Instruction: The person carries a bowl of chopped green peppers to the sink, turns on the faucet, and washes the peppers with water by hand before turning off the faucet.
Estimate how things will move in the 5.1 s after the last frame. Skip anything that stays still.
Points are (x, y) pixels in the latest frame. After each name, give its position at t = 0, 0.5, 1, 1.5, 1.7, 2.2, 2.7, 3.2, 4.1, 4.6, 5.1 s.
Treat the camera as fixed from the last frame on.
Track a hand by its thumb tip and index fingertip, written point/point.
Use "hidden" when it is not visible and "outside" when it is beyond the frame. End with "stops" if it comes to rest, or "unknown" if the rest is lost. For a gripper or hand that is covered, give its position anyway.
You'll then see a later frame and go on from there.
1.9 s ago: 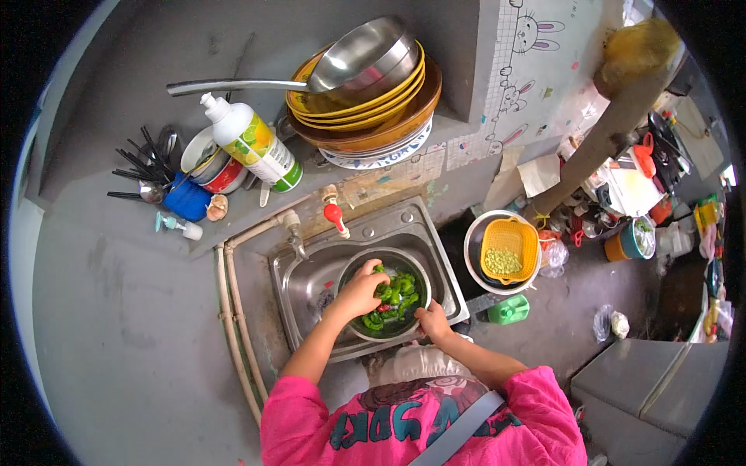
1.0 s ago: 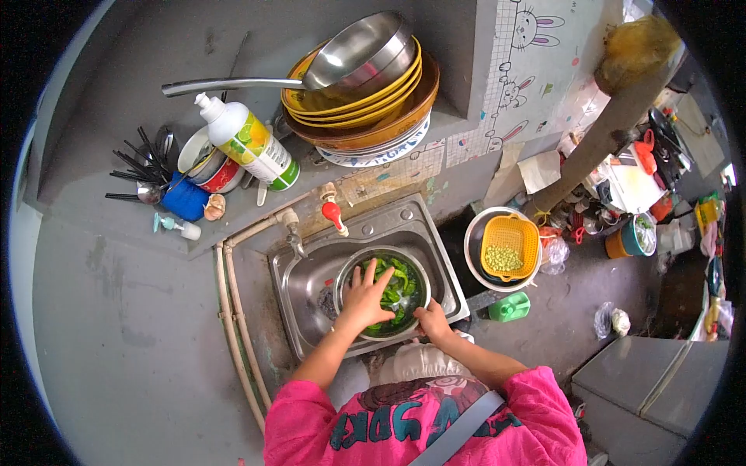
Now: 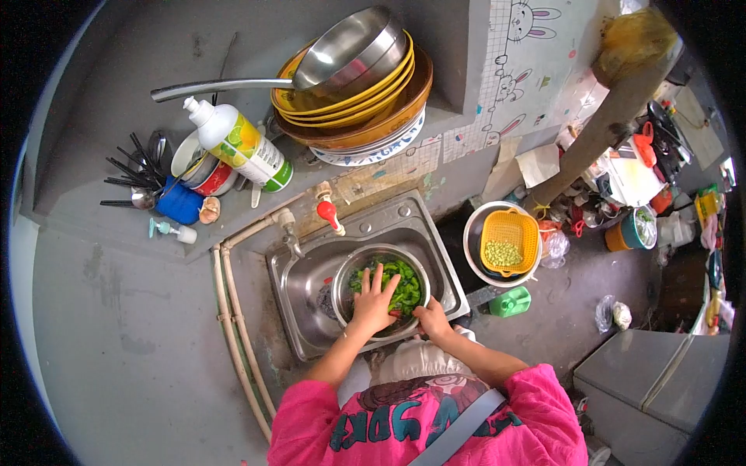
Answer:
stainless steel bowl: (380, 291) (381, 291) (377, 295) (378, 294) (377, 292) (380, 282) (377, 281) (377, 285) (390, 277) (394, 283) (394, 282)
left hand: (394, 318)/(397, 275) (383, 305)/(392, 270) (386, 296)/(394, 277) (391, 312)/(394, 278) (387, 304)/(387, 278) (390, 299)/(386, 265) (398, 294)/(393, 254) (381, 291)/(388, 264) (372, 306)/(374, 297) (374, 315)/(376, 299) (375, 315)/(377, 300)
right hand: (415, 310)/(414, 301) (416, 309)/(414, 299) (413, 310)/(411, 301) (413, 309)/(412, 300) (412, 308)/(411, 299) (411, 300)/(411, 293) (410, 297)/(409, 289) (411, 299)/(411, 296) (404, 291)/(402, 286) (403, 282)/(391, 270) (411, 279)/(398, 267)

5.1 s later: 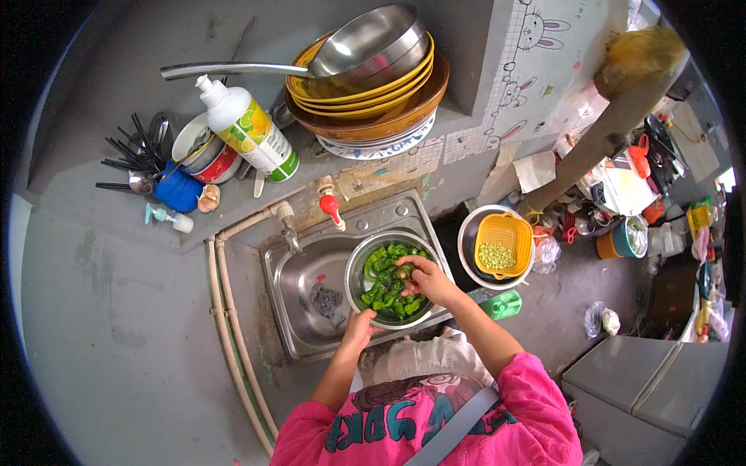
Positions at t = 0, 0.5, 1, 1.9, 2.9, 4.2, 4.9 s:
chopped green peppers: (390, 281) (389, 280) (389, 281) (387, 275) (373, 285) stops
right hand: (411, 276)/(399, 264) (409, 277)/(396, 261) (406, 269)/(388, 259) (405, 285)/(402, 281) (379, 288)/(367, 257) (384, 299)/(363, 257) (379, 292)/(361, 263)

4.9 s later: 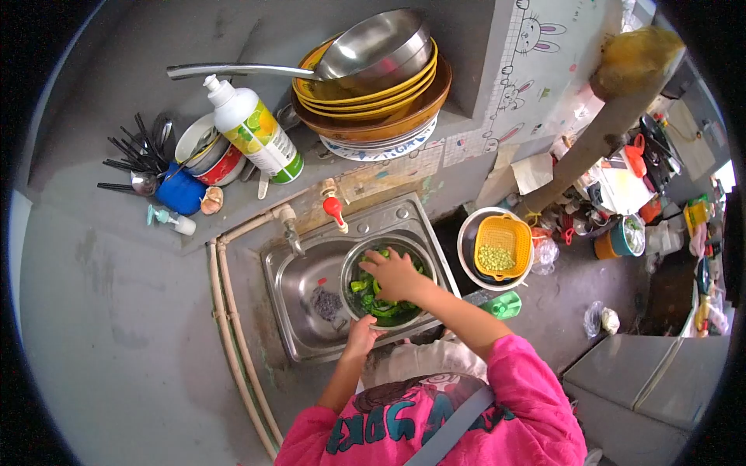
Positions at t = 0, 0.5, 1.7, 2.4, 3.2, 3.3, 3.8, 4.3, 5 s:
stainless steel bowl: (388, 281) (382, 279) (393, 283) (378, 284) (362, 290) (363, 290) (365, 292) (366, 291) (372, 282)
chopped green peppers: (381, 290) (372, 274) (398, 289) (370, 292) (358, 290) (358, 290) (358, 291) (357, 290) (365, 282)
left hand: (373, 317)/(377, 308) (368, 316)/(368, 302) (377, 319)/(377, 305) (365, 319)/(365, 305) (354, 327)/(346, 310) (355, 327)/(348, 311) (357, 327)/(348, 309) (357, 329)/(337, 305) (366, 316)/(339, 287)
right hand: (382, 293)/(364, 265) (392, 291)/(374, 276) (379, 290)/(371, 275) (367, 307)/(366, 270) (365, 309)/(368, 268) (365, 309)/(369, 267) (355, 312)/(360, 270) (353, 313)/(360, 272) (356, 303)/(370, 264)

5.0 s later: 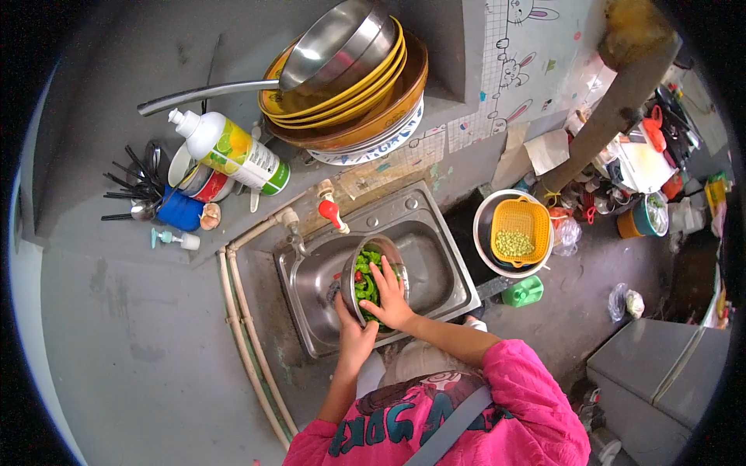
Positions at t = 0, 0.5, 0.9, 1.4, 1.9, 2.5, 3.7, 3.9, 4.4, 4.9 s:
stainless steel bowl: (374, 283) (376, 281) (379, 280) (377, 281) (367, 265) (370, 257) (363, 253) (358, 252) (365, 255) (367, 255)
chopped green peppers: (368, 283) (372, 279) (377, 277) (373, 282) (373, 265) (373, 257) (371, 254) (367, 253) (370, 256) (372, 255)
left hand: (370, 318)/(342, 290) (372, 319)/(344, 288) (376, 316)/(348, 286) (365, 316)/(360, 297) (359, 297)/(362, 289) (344, 220)/(333, 200) (355, 205)/(335, 204) (353, 207)/(333, 201) (342, 268)/(328, 247) (347, 280)/(355, 278)
right hand: (361, 305)/(373, 264) (363, 302)/(377, 261) (367, 301)/(382, 261) (369, 302)/(373, 263) (391, 284)/(398, 276) (396, 275)/(398, 260) (389, 267)/(387, 261) (385, 266)/(384, 260) (392, 266)/(392, 263) (398, 263)/(398, 261)

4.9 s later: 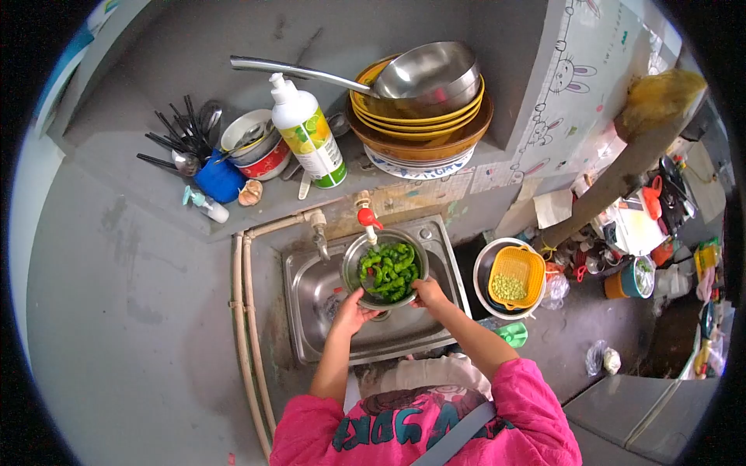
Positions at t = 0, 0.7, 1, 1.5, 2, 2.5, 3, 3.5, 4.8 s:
left hand: (361, 289)/(367, 289) (372, 299)/(371, 289) (381, 297)/(377, 286) (375, 301)/(372, 287) (380, 301)/(376, 289) (380, 299)/(376, 293) (380, 309)/(374, 298) (381, 305)/(375, 292) (373, 297)/(367, 285)
right hand: (412, 282)/(411, 280) (394, 269)/(401, 239) (377, 284)/(371, 262) (396, 280)/(386, 250) (392, 277)/(388, 256) (391, 289)/(380, 259) (401, 262)/(399, 255) (380, 282)/(375, 267) (377, 251)/(373, 249)

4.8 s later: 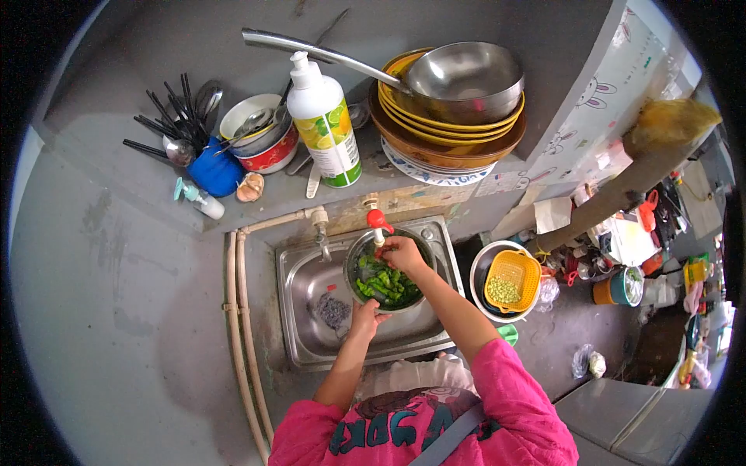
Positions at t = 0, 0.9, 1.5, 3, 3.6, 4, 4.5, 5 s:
stainless steel bowl: (389, 270) (387, 269) (388, 274) (408, 290) (412, 292) (410, 295) (412, 295) (408, 290)
chopped green peppers: (386, 281) (383, 275) (383, 279) (404, 295) (396, 299) (405, 307) (420, 290) (399, 291)
left hand: (376, 301)/(368, 288) (375, 301)/(370, 288) (375, 307)/(369, 290) (390, 320)/(385, 306) (391, 323)/(387, 307) (391, 327)/(388, 312) (391, 325)/(386, 311) (390, 321)/(385, 308)
right hand: (382, 254)/(378, 251) (394, 245)/(386, 242) (388, 240)/(393, 238) (420, 277)/(412, 268) (403, 320)/(389, 284) (407, 297)/(390, 273) (402, 312)/(390, 297) (420, 323)/(397, 283)

